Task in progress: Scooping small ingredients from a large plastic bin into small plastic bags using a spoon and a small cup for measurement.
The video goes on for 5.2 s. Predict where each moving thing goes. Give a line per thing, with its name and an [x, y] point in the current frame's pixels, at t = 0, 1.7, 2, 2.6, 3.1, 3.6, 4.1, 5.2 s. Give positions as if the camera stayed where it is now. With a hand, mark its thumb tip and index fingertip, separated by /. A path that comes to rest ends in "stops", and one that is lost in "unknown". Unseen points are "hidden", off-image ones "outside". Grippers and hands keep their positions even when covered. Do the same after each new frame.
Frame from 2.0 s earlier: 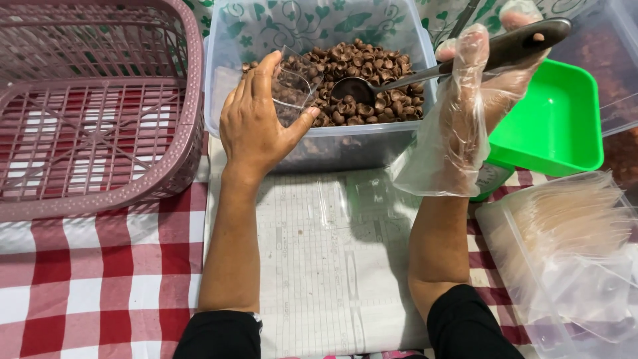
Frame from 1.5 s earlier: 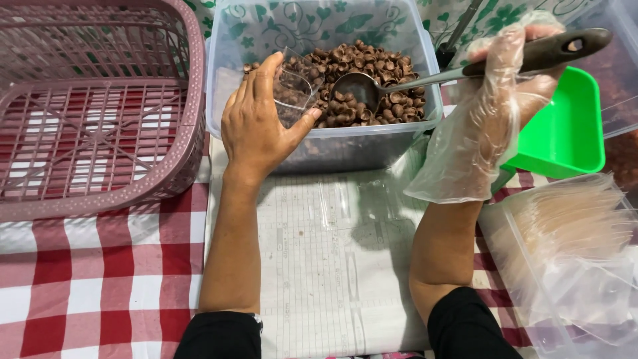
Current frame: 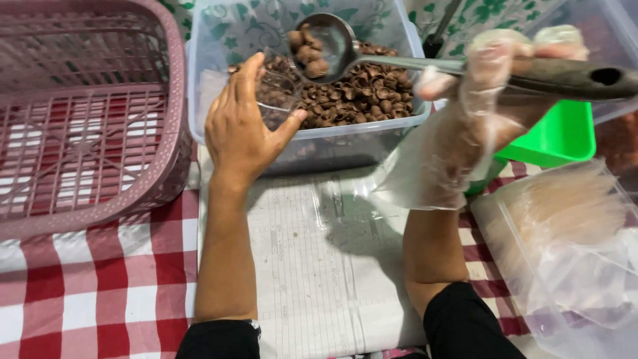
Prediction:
metal ladle with dark handle: [454, 67] [319, 148] [332, 128] [407, 76] [342, 85] [330, 112] stops
small clear plastic pouch: [277, 93] [262, 98] [263, 98] [263, 91] [262, 90] [266, 90] stops
left hand: [305, 109]/[258, 58] [294, 98]/[231, 54] [297, 100]/[235, 55] [294, 98]/[240, 52] [294, 100]/[239, 49] [297, 97]/[247, 49] stops
right hand: [495, 45]/[542, 50] [300, 193]/[306, 179] [325, 158]/[340, 155] [407, 86]/[428, 80] [341, 89]/[346, 77] [323, 113]/[330, 113] [320, 122]/[329, 123] [367, 140]/[363, 106]

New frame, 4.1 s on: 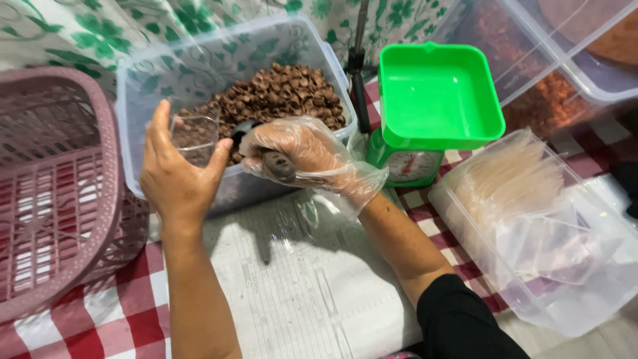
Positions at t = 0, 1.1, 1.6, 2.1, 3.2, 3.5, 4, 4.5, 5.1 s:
green kitchen scale: [432, 114] [432, 114] [432, 114] [434, 113] [427, 116] [424, 118] [426, 115] [417, 114] [418, 110]
right hand: [245, 157]/[253, 156] [299, 161]/[279, 134] [377, 178]/[387, 175] [398, 176]/[427, 156] [365, 162]/[385, 145] [366, 157]/[388, 175] [372, 151]/[394, 165] [369, 161]/[388, 146] [380, 176]/[413, 144]

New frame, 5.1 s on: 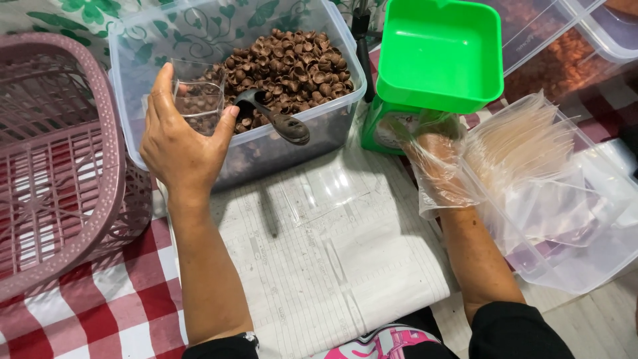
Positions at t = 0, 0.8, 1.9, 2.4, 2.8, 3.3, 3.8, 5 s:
metal ladle with dark handle: [268, 113] [268, 113] [268, 113] [268, 113] [258, 91] [262, 79] [279, 76] [312, 44]
right hand: [390, 146]/[423, 111] [402, 159]/[442, 114] [251, 159]/[273, 84] [265, 96]/[282, 51] [242, 105]/[249, 85] [254, 77]/[255, 71] [279, 53]/[289, 49] [335, 9]/[360, 6]

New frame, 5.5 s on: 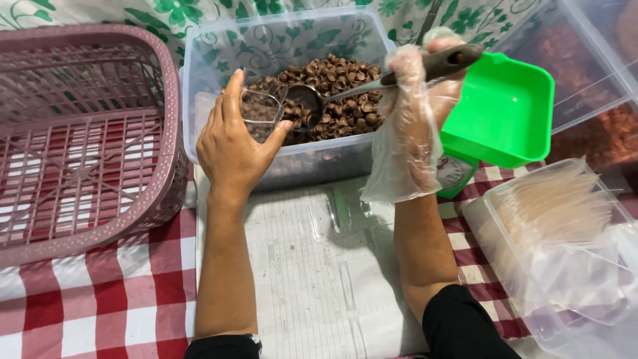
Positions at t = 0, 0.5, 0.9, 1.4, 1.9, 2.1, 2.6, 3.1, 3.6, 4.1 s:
metal ladle with dark handle: [377, 84] [318, 101] [318, 100] [330, 105] [343, 99] [354, 89] [385, 67] [362, 90] [337, 118] [328, 124]
right hand: [403, 52]/[433, 48] [309, 94]/[312, 90] [309, 101]/[312, 97] [330, 87]/[334, 85] [350, 66]/[361, 66] [374, 56]/[386, 59] [419, 50]/[438, 50] [394, 97]/[417, 82] [353, 148]/[382, 138] [346, 166]/[371, 149]

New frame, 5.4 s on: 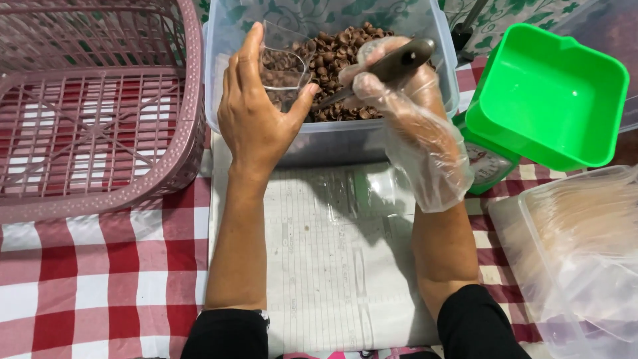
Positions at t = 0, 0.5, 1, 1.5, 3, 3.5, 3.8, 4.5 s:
metal ladle with dark handle: [354, 88] [390, 65] [417, 48] [440, 46] [383, 107] [404, 54] [333, 87] [353, 97]
small clear plastic pouch: [284, 74] [286, 76] [290, 77] [290, 76] [277, 74] [243, 74] [235, 69] [232, 64]
left hand: [313, 81]/[258, 31] [314, 84]/[260, 31] [318, 88]/[268, 33] [319, 87]/[268, 34] [316, 84]/[249, 27] [260, 70]/[191, 20] [263, 69]/[182, 21] [272, 67]/[178, 23]
right hand: [359, 76]/[372, 63] [406, 39]/[423, 32] [446, 33]/[468, 29] [488, 25]/[506, 25] [448, 123]/[489, 112] [414, 73]/[443, 55] [331, 96]/[337, 83] [357, 109]/[366, 87]

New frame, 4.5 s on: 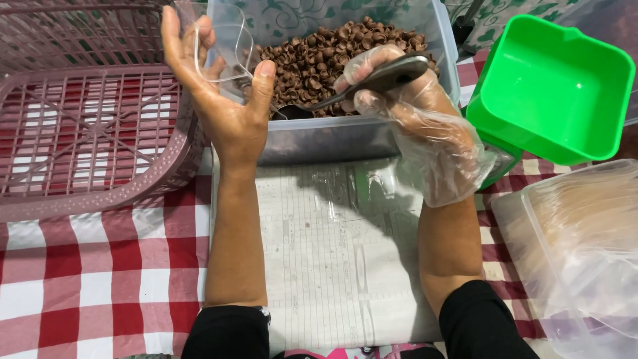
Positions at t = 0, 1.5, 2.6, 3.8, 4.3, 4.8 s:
metal ladle with dark handle: [349, 92] [373, 63] [408, 70] [367, 96] [358, 105] [353, 114]
small clear plastic pouch: [227, 60] [243, 62] [285, 76] [284, 76] [284, 75] [282, 68]
left hand: [268, 63]/[171, 19] [286, 65]/[200, 13] [317, 84]/[257, 28] [321, 82]/[260, 19] [320, 83]/[258, 20] [315, 79]/[247, 17]
right hand: [353, 103]/[362, 81] [387, 36]/[409, 31] [447, 88]/[482, 71] [367, 159]/[390, 143] [353, 170]/[365, 148] [347, 185]/[353, 162]

